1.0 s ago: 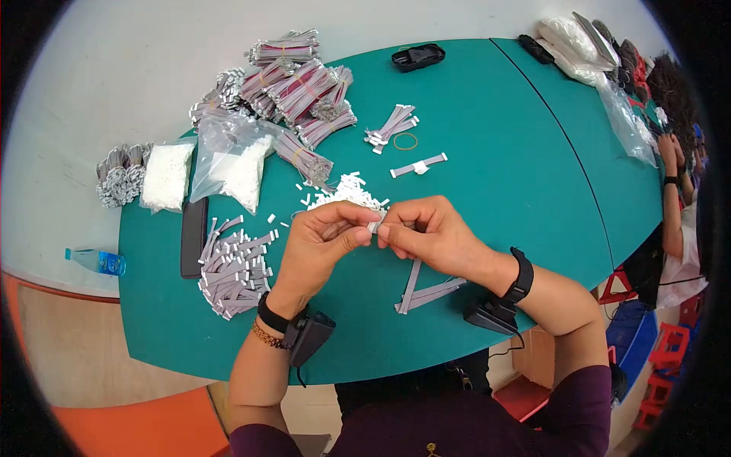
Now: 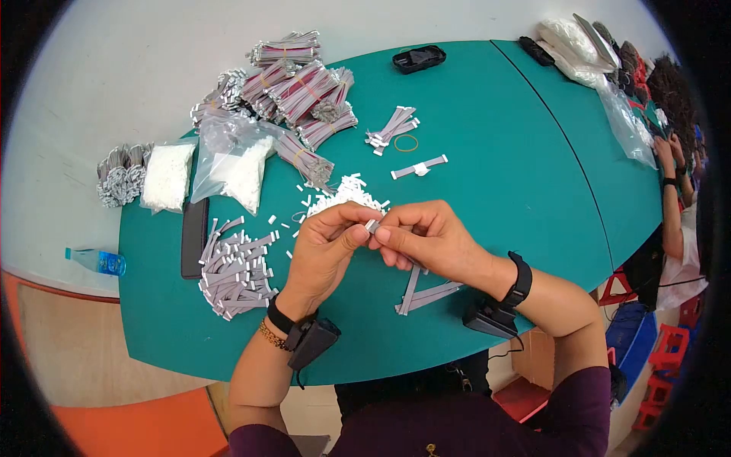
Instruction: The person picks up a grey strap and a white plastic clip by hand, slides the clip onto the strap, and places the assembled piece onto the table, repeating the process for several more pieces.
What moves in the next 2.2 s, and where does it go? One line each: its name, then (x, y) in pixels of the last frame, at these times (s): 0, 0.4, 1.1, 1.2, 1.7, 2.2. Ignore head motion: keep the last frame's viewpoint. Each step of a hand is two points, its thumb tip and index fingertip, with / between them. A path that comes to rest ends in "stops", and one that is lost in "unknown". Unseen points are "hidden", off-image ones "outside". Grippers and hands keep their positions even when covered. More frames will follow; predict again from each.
grey flat strap: (400, 251) (404, 259) (404, 260) (402, 256) (395, 225) (389, 198)
small white plastic clip: (370, 224) (373, 231) (374, 230) (372, 226) (391, 194) (409, 165)
right hand: (380, 232)/(379, 249) (382, 238)/(381, 257) (382, 236)/(378, 256) (380, 235)/(377, 253) (378, 234)/(382, 248) (404, 181)/(398, 188)

